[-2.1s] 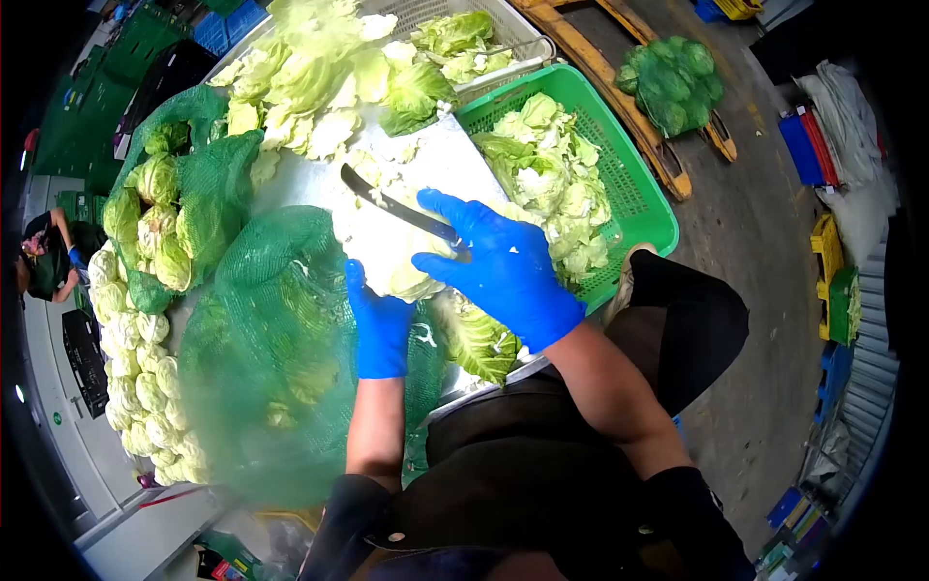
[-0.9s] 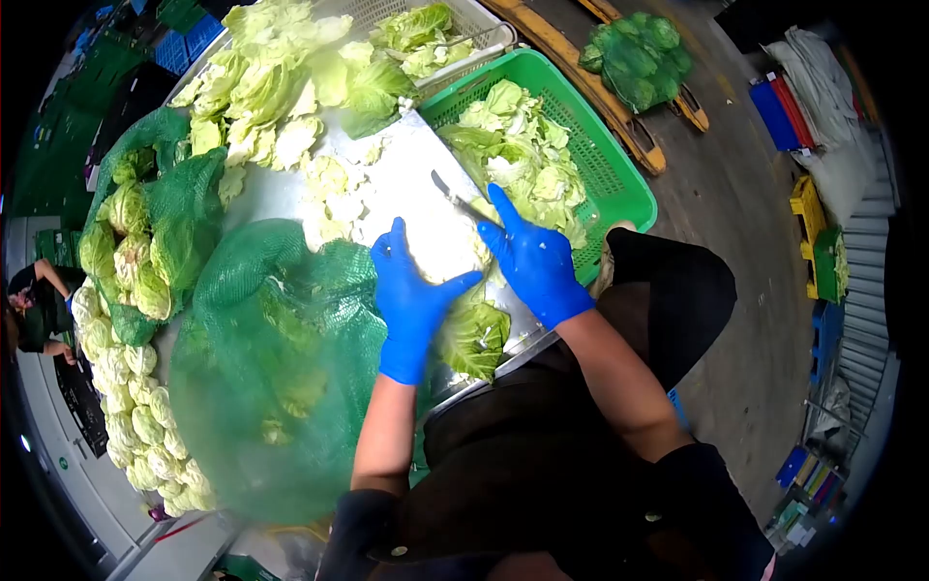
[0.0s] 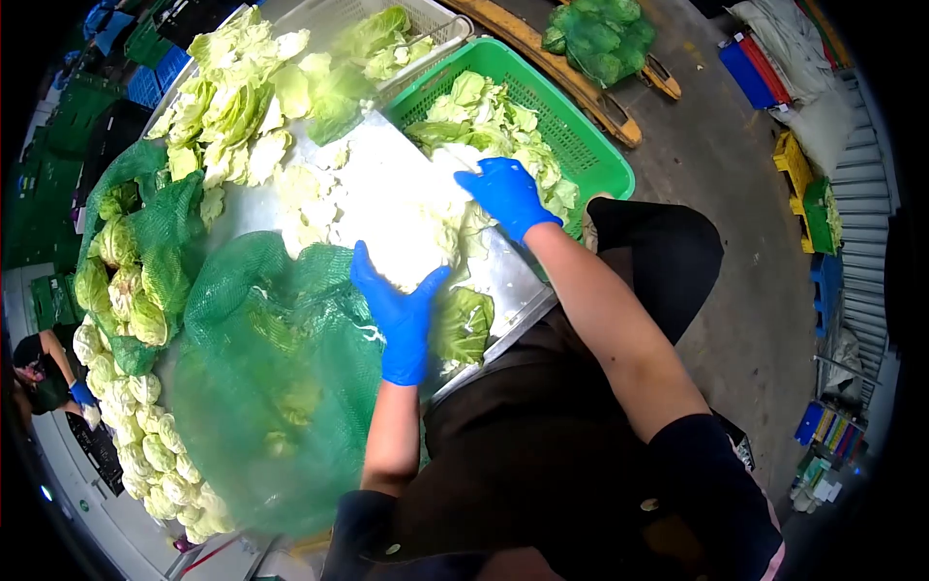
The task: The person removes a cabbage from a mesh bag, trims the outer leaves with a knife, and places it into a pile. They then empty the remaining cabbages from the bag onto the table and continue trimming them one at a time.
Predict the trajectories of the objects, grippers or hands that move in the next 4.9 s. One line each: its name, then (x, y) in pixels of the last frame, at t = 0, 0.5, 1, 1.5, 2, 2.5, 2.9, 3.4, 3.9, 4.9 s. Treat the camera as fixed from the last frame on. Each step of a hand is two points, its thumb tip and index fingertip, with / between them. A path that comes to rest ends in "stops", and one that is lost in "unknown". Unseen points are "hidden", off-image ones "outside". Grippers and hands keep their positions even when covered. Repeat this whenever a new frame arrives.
curved knife: (436, 203) (440, 207) (463, 223) (405, 218) (414, 216) (454, 230) (490, 182) (443, 188) (451, 204) (468, 208)
pale cabbage: (406, 240) (395, 240) (395, 244) (388, 244) (393, 235) (385, 249) (352, 258) (393, 253) (343, 253) (361, 273)
left hand: (444, 271)/(361, 247) (418, 267)/(349, 242) (405, 268)/(351, 243) (408, 269)/(349, 240) (423, 267)/(347, 238) (390, 269)/(339, 247) (354, 294)/(297, 234) (412, 286)/(324, 222) (309, 275)/(309, 244) (380, 253)/(348, 225)
right hand: (456, 179)/(476, 182) (441, 240)/(455, 221) (457, 248)/(467, 229) (425, 236)/(429, 223) (421, 250)/(437, 233) (445, 254)/(441, 245) (452, 189)/(448, 184) (440, 230)/(432, 238) (422, 226)/(428, 170) (436, 230)/(425, 200)

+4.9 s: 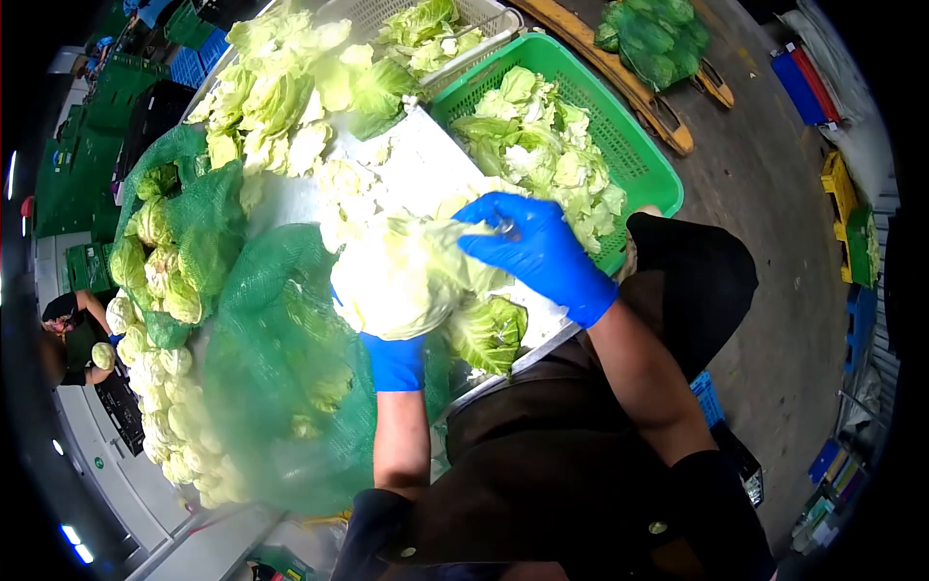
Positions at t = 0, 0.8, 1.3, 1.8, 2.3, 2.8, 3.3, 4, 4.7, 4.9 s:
curved knife: (505, 228) (485, 221) (540, 204) (403, 341) (484, 353) (508, 185) (494, 219) (473, 271) (553, 282) (562, 273)
pale cabbage: (395, 279) (406, 327) (415, 339) (455, 315) (349, 422) (297, 403) (179, 399) (187, 408) (174, 362) (174, 362)
cabbage with browned outer leaves: hidden hidden hidden hidden hidden (236, 366) (236, 366) (236, 366) (236, 366) (256, 385)
green mesh bag: (295, 366) (295, 366) (295, 366) (295, 366) (295, 366) (295, 366) (295, 366) (295, 366) (325, 347) (292, 369)
left hand: (415, 259)/(384, 229) (420, 303)/(401, 280) (419, 320)/(408, 297) (417, 287)/(454, 289) (305, 410)/(344, 424) (261, 402)/(246, 389) (171, 423)/(164, 400) (166, 419)/(173, 404) (196, 422)/(195, 418) (161, 464)/(157, 453)
right hand: (471, 249)/(462, 215) (472, 269)/(464, 277) (501, 244)/(499, 230) (438, 346)/(417, 313) (490, 359)/(493, 353) (510, 195)/(511, 179) (479, 260)/(488, 269) (472, 288)/(467, 283) (539, 293)/(543, 266) (543, 287)/(540, 255)

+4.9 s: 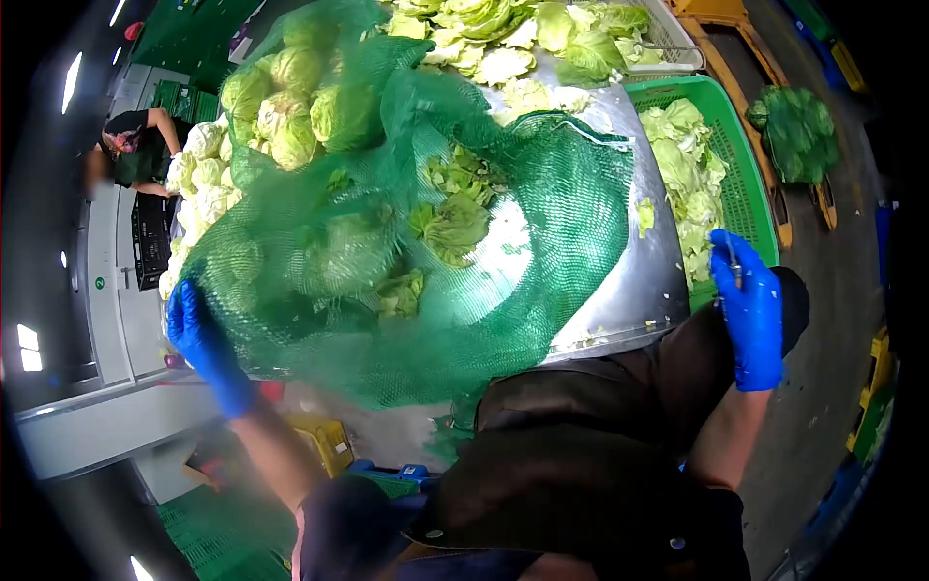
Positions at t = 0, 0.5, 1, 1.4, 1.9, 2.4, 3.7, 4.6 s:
curved knife: (733, 259) (621, 282) (600, 274) (488, 232) (509, 235) (682, 265) (640, 269) (708, 272)
cabbage with browned outer leaves: (345, 253) (441, 238) (441, 238) (413, 230) (459, 244) (633, 241) (638, 216) (672, 234)
green mesh bag: (414, 247) (600, 156) stops
left hand: (192, 282)/(194, 269) (401, 280)/(372, 229) (339, 290)/(357, 278) (353, 260)/(357, 247) (389, 285)/(390, 253) (585, 252)/(585, 221) (610, 278)/(574, 206) (656, 276)/(609, 195)
right hand: (717, 262)/(720, 238) (604, 286)/(596, 262) (584, 281)/(578, 266) (483, 257)/(485, 253) (490, 250)/(494, 216) (665, 254)/(666, 242) (641, 284)/(652, 275) (699, 274)/(709, 225)

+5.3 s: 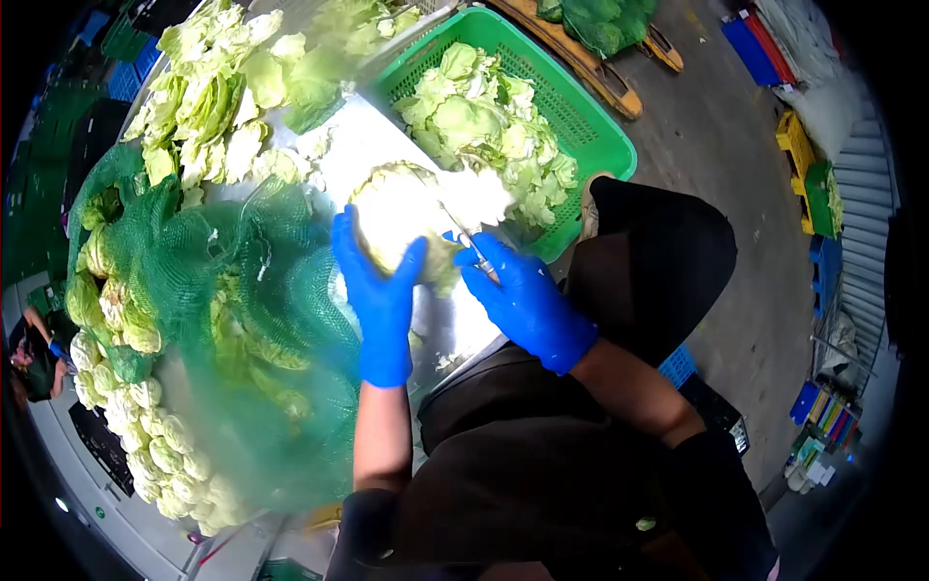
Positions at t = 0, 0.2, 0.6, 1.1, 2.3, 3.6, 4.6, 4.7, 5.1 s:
curved knife: (469, 241) (533, 186) (507, 177) (470, 165) (435, 165) (471, 173) (453, 204) (457, 201) (487, 181)
cabbage with browned outer leaves: (404, 221) (402, 226) (441, 235) (410, 244) (405, 270) (427, 254) (411, 261) (397, 256) (401, 260)
left hand: (411, 242)/(339, 210) (408, 248)/(343, 214) (457, 272)/(391, 222) (405, 289)/(358, 223) (420, 318)/(346, 246) (463, 283)/(372, 241) (420, 296)/(334, 226) (425, 284)/(334, 239) (424, 283)/(342, 244)
right hand: (472, 274)/(472, 240) (502, 195)/(508, 160) (471, 187)/(474, 173) (452, 186)/(459, 127) (427, 198)/(429, 137) (452, 182)/(471, 172) (432, 242)/(426, 198) (434, 234)/(436, 204) (479, 193)/(491, 186)

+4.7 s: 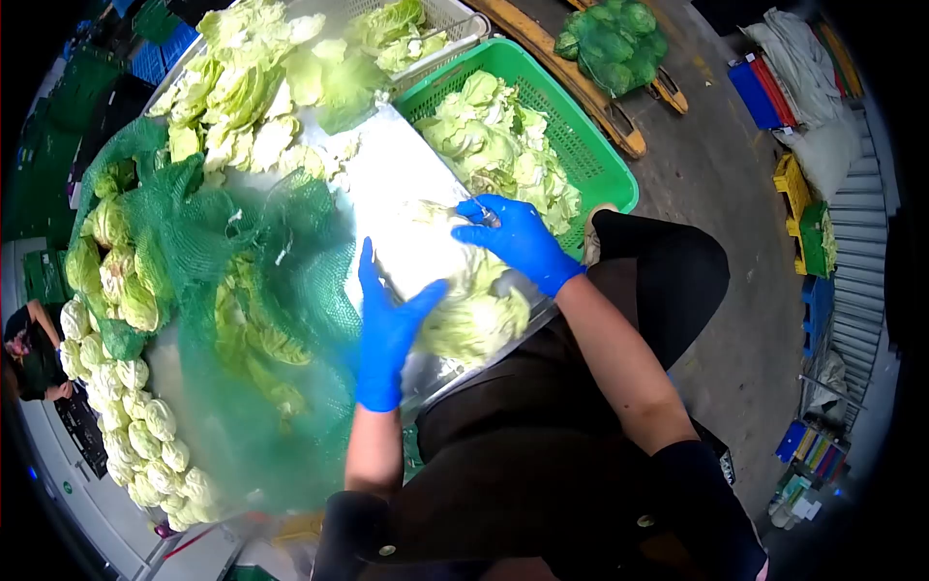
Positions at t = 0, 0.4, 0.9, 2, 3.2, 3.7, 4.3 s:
curved knife: (480, 209) (504, 199) (472, 190) (448, 234) (479, 192) hidden hidden
cabbage with browned outer leaves: (421, 254) (422, 259) (422, 256) (436, 242) (445, 230) (468, 222) (436, 267)
left hand: (446, 281)/(361, 232) (443, 282)/(366, 239) (452, 288)/(372, 237) (472, 267)/(387, 211) (464, 266)/(404, 196) (492, 262)/(430, 199) (469, 302)/(393, 250)
right hand: (458, 237)/(460, 212) (496, 209)/(507, 204) (468, 203)/(474, 186) (470, 251)/(480, 186) (481, 226)/(495, 173) (495, 199)/(503, 185) (453, 256)/(485, 218)

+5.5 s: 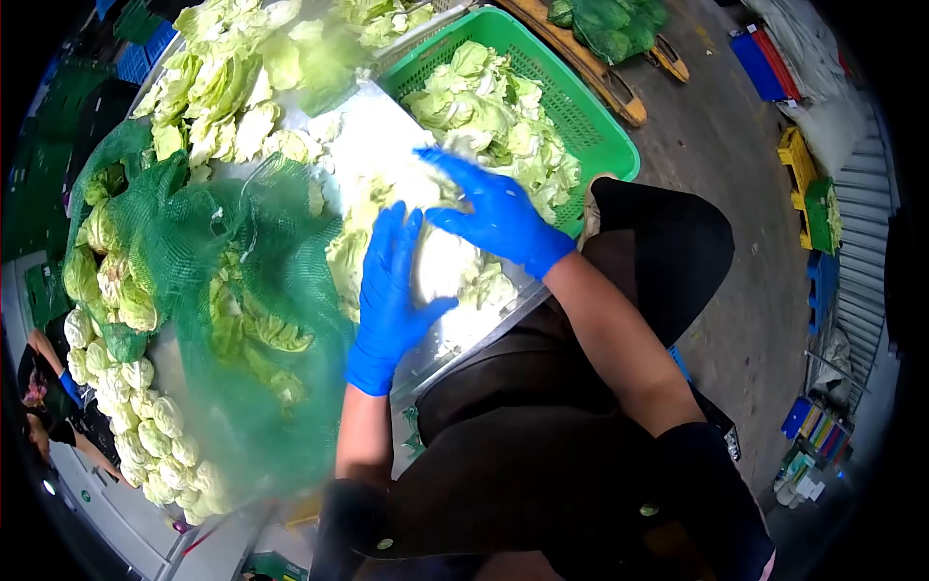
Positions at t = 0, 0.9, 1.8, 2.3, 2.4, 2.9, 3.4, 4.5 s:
curved knife: hidden (434, 204) (462, 228) (448, 228) (413, 244) (439, 234) (388, 258) (421, 187)
cabbage with browned outer leaves: (438, 259) (436, 227) (418, 252) (398, 261) (398, 262) (414, 261) (390, 272) (420, 293)
left hand: (446, 298)/(408, 219) (477, 262)/(392, 208) (443, 295)/(374, 227) (415, 301)/(356, 242) (415, 301)/(353, 242) (433, 293)/(367, 228) (424, 295)/(353, 239) (433, 337)/(409, 291)
right hand: (441, 202)/(435, 166) (460, 209)/(465, 184) (451, 249)/(462, 221) (449, 263)/(462, 219) (426, 285)/(433, 222) (433, 247)/(438, 233) (408, 296)/(405, 257) (436, 212)/(440, 195)

